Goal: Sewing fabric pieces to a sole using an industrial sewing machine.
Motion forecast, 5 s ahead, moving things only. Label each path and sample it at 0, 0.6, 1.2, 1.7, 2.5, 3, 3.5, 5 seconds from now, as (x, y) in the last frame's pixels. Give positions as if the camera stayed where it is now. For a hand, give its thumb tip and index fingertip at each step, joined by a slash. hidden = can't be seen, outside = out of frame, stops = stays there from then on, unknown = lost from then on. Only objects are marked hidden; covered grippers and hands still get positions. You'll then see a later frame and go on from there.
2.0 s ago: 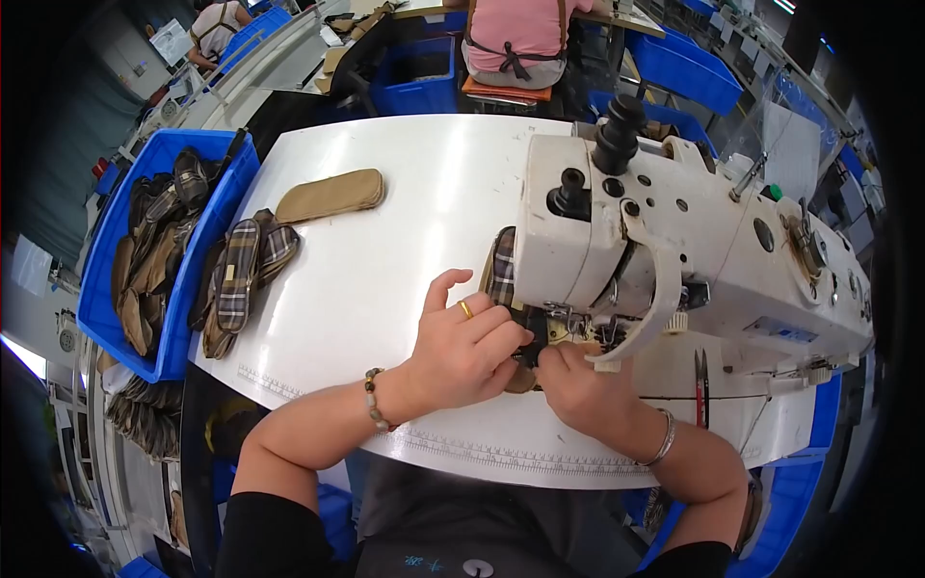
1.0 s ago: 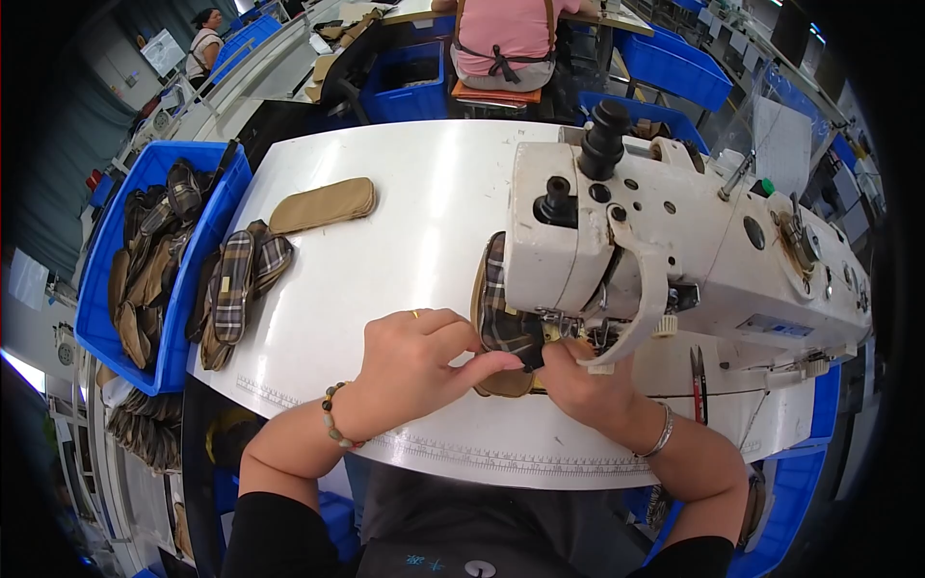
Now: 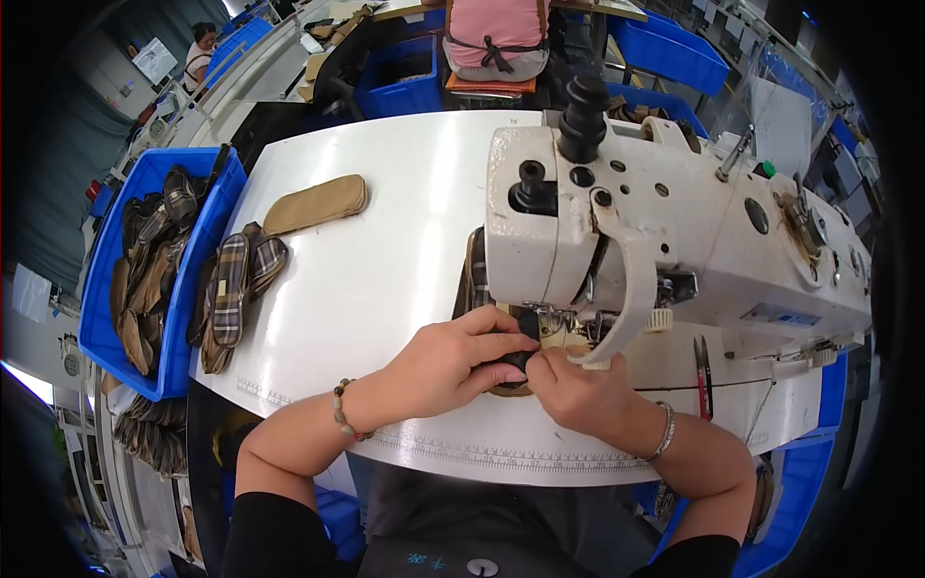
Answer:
plaid fabric piece with tan sole: (494, 306) (505, 317) (497, 283) (494, 277) (499, 265) (497, 273) (495, 282) (460, 264)
left hand: (517, 377)/(529, 346) (507, 386)/(518, 371) (504, 347)/(520, 332) (515, 337)/(524, 321) (517, 346)/(526, 326) (510, 343)/(524, 326) (507, 348)/(521, 331) (515, 316)/(524, 296)
right hand: (546, 369)/(545, 368) (540, 425)/(527, 392) (542, 389)/(532, 356) (544, 378)/(531, 341) (550, 357)/(544, 350) (553, 383)/(536, 347) (544, 392)/(528, 357) (553, 376)/(537, 340)

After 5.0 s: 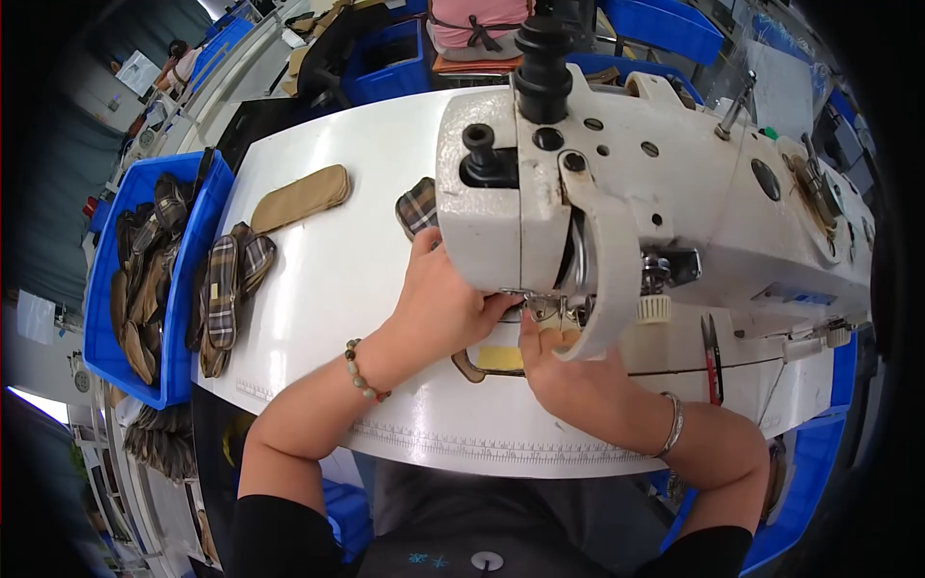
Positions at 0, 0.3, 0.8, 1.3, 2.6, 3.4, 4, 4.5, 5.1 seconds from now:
plaid fabric piece with tan sole: (448, 249) (432, 290) (432, 299) (432, 301) (452, 312) (463, 317) (429, 309) (435, 307) (435, 313)
left hand: (509, 300)/(517, 279) (511, 305)/(516, 279) (509, 296)/(510, 277) (513, 294)/(511, 281) (465, 289)/(458, 286) (448, 344)/(449, 325) (479, 318)/(493, 305) (480, 309)/(510, 301) (495, 326)/(514, 309)
right hand: (553, 361)/(534, 324) (550, 368)/(539, 336) (548, 350)/(531, 319) (540, 365)/(524, 333) (537, 345)/(525, 322) (544, 331)/(534, 318) (533, 332)/(521, 308) (546, 349)/(532, 322) (541, 363)/(529, 328)

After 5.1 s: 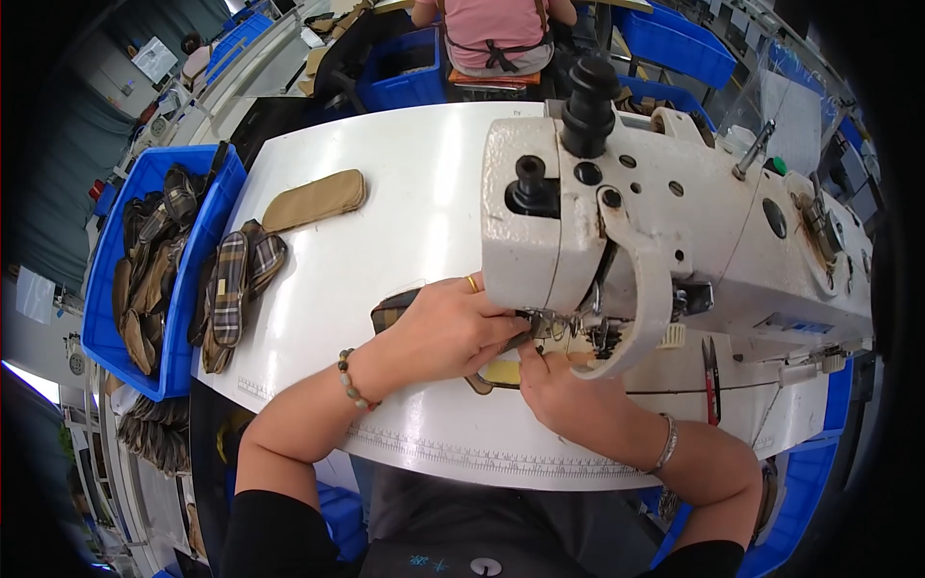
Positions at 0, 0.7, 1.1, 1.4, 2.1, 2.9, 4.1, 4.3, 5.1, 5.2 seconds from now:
plaid fabric piece with tan sole: (445, 324) (446, 330) (457, 342) (467, 369) (473, 379) (489, 385) (485, 383) (486, 384) (494, 370) (498, 365)
left hand: (504, 339)/(523, 324) (503, 337)/(524, 318) (498, 345)/(516, 328) (504, 347)/(521, 329) (499, 343)/(515, 327) (496, 352)/(481, 355) (499, 356)/(523, 334) (492, 359)/(517, 339) (510, 364)/(527, 343) (507, 373)/(525, 352)
right hand: (546, 378)/(536, 344) (541, 367)/(539, 351) (542, 373)/(539, 357) (535, 366)/(535, 352) (543, 376)/(531, 351) (529, 397)/(524, 371) (536, 399)/(544, 394) (532, 413)/(531, 391) (540, 402)/(539, 376) (540, 416)/(539, 392)

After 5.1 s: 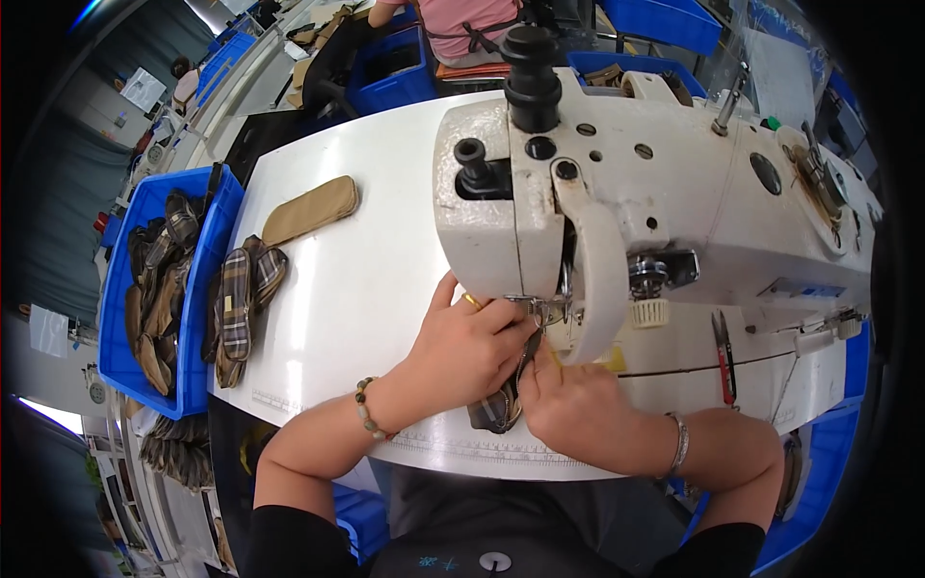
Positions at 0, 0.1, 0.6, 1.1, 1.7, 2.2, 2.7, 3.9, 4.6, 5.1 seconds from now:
plaid fabric piece with tan sole: (499, 361) (502, 357) (502, 361) (498, 323) (493, 322) (490, 315) (490, 316) (493, 295) (497, 295) (471, 271)
left hand: (514, 354)/(530, 332) (512, 363)/(528, 341) (510, 371)/(535, 352) (502, 351)/(522, 333) (499, 387)/(522, 359) (494, 366)/(502, 343) (515, 377)/(522, 368) (499, 350)/(517, 327) (491, 367)/(526, 337) (513, 339)/(531, 314)
right hand: (548, 391)/(545, 365) (549, 405)/(546, 381) (539, 414)/(544, 394) (539, 379)/(535, 353) (541, 406)/(535, 384) (536, 399)/(526, 373) (543, 409)/(538, 395) (548, 382)/(532, 343) (549, 382)/(530, 345) (557, 359)/(542, 325)

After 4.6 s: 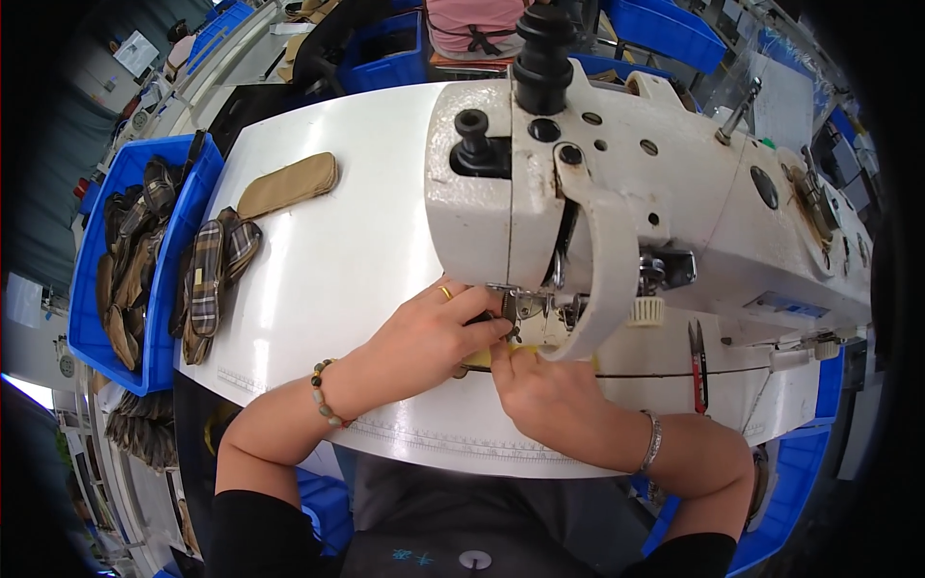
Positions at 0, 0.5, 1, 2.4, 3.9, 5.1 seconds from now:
plaid fabric piece with tan sole: (474, 286) (449, 259) (434, 263) (439, 247) (423, 271) (423, 270)
left hand: (462, 359)/(500, 331) (487, 331)/(506, 308) (488, 329)/(496, 307) (503, 308)/(505, 298) (484, 324)/(482, 302) (469, 336)/(490, 310)
right hand: (521, 377)/(504, 339) (530, 355)/(517, 319) (526, 343)/(514, 317) (537, 323)/(522, 310) (524, 318)/(521, 305) (531, 350)/(522, 330)

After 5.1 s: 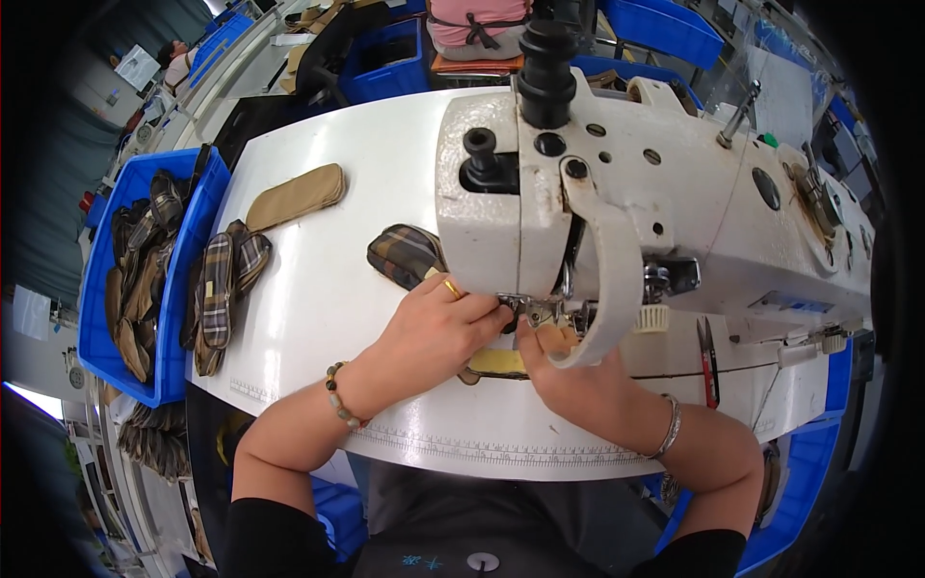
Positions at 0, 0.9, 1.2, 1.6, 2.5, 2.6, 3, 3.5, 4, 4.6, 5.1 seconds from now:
plaid fabric piece with tan sole: (435, 277) (433, 285) (432, 285) (435, 281) (623, 438) (713, 461) (769, 511) hidden hidden hidden hidden
tan oval fabric sole: (296, 195) (296, 195) (296, 195) (296, 195) (296, 195) (296, 195) (296, 195) (296, 195) (304, 196) (428, 316) (439, 317)
left hand: (482, 341)/(502, 315) (490, 331)/(512, 309) (499, 319)/(513, 300) (501, 316)/(516, 294) (446, 436)/(436, 409) (449, 423)/(438, 392) (458, 416)/(452, 388) (456, 426)/(458, 402) (319, 188)/(317, 191) (463, 332)/(455, 326) (466, 344)/(463, 335)
right hand: (543, 354)/(534, 334) (549, 363)/(545, 354) (549, 364)/(544, 350) (551, 356)/(537, 330) (672, 462)/(667, 455) (739, 504)/(738, 487) (761, 503)/(781, 491) (718, 368)/(724, 349) (673, 374)/(679, 360) (492, 398)/(483, 354) (500, 403)/(497, 357)

